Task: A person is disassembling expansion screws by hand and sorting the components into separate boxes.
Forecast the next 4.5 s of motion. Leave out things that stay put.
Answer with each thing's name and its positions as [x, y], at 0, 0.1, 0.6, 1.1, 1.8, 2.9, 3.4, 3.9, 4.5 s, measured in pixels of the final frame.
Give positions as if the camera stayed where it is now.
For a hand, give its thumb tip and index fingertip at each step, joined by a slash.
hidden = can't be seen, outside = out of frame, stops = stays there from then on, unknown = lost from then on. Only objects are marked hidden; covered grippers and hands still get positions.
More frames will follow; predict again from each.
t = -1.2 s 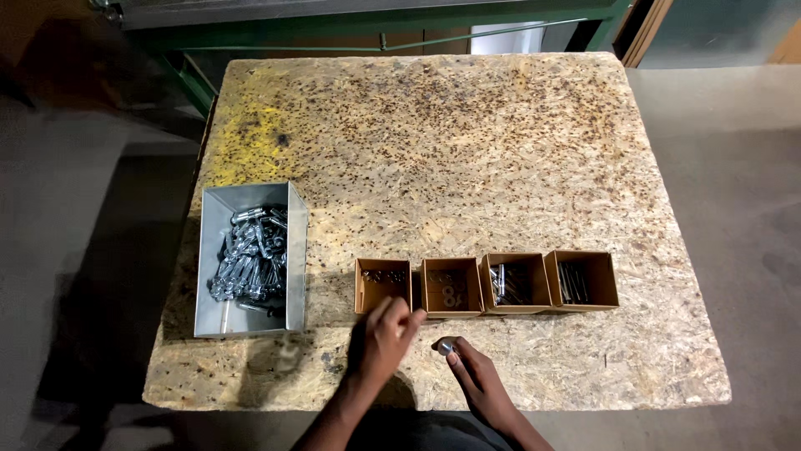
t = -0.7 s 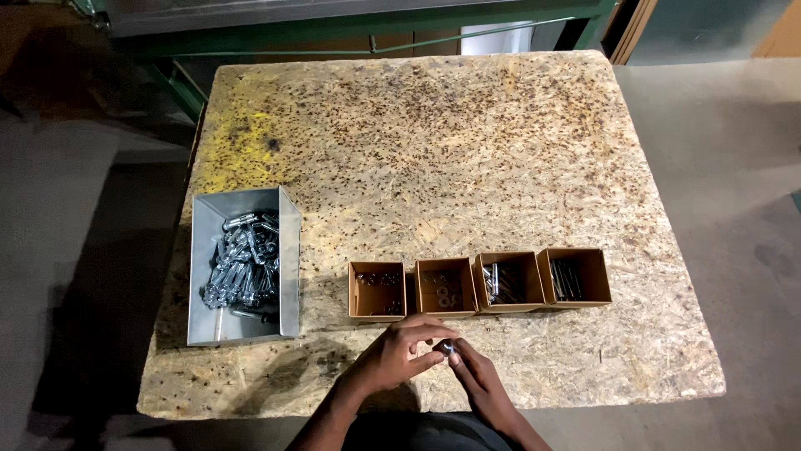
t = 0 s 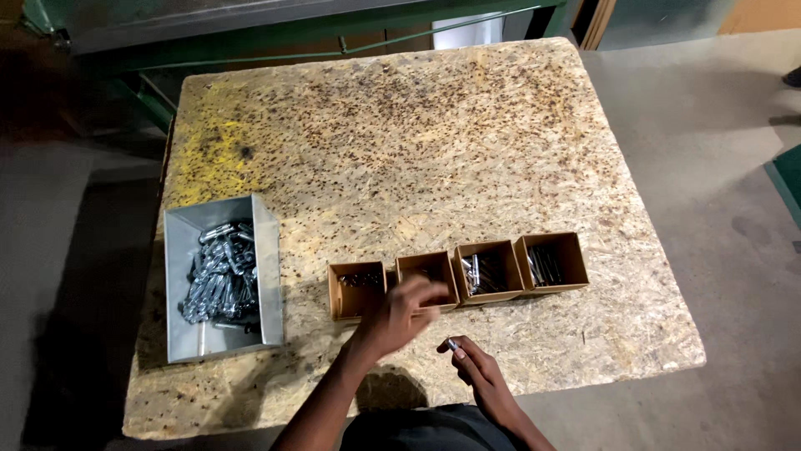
metal expansion sleeve: [456, 350] [459, 350] [487, 341] [499, 338] [504, 329] [486, 338] [476, 325] [485, 269] hidden
threaded steel bolt: [452, 345] [457, 346] [487, 349] [497, 362] [508, 343] [498, 340] [502, 334] [534, 325] [559, 295]
left hand: [436, 313]/[445, 288] [448, 338]/[457, 322] [487, 340]/[491, 329] [504, 335]/[507, 327] [503, 324]/[504, 319] [490, 346]/[473, 335] [477, 331]/[459, 325] [485, 277]/[475, 264] [453, 299]/[456, 288]
right hand: [455, 348]/[440, 356] [459, 352]/[445, 343] [479, 365]/[470, 361] [503, 356]/[490, 354] [509, 349]/[500, 350] [507, 353]/[494, 338] [515, 350]/[512, 346] [546, 343]/[536, 353] [574, 317]/[560, 315]

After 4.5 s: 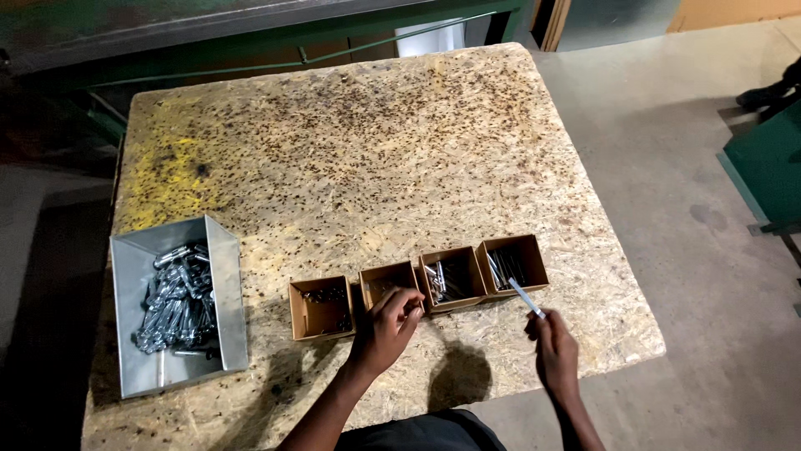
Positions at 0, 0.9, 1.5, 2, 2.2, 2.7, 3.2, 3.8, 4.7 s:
assembled expansion screw: hidden hidden [199, 293] [336, 326] [372, 347] [388, 382] [388, 376] [405, 353] [390, 362]
left hand: [419, 311]/[422, 299] [208, 317]/[204, 307] [202, 301]/[201, 288] [336, 359]/[332, 356] [382, 380]/[382, 373] [375, 379]/[367, 375] [376, 374]/[369, 383] [379, 380]/[378, 379] [377, 374]/[372, 370]
right hand: [540, 319]/[528, 318] [439, 327]/[438, 307] [398, 370]/[391, 354] [379, 370]/[362, 355] [387, 356]/[374, 347] [393, 382]/[383, 385] [397, 378]/[382, 377] [399, 365]/[392, 362] [389, 367]/[384, 367]

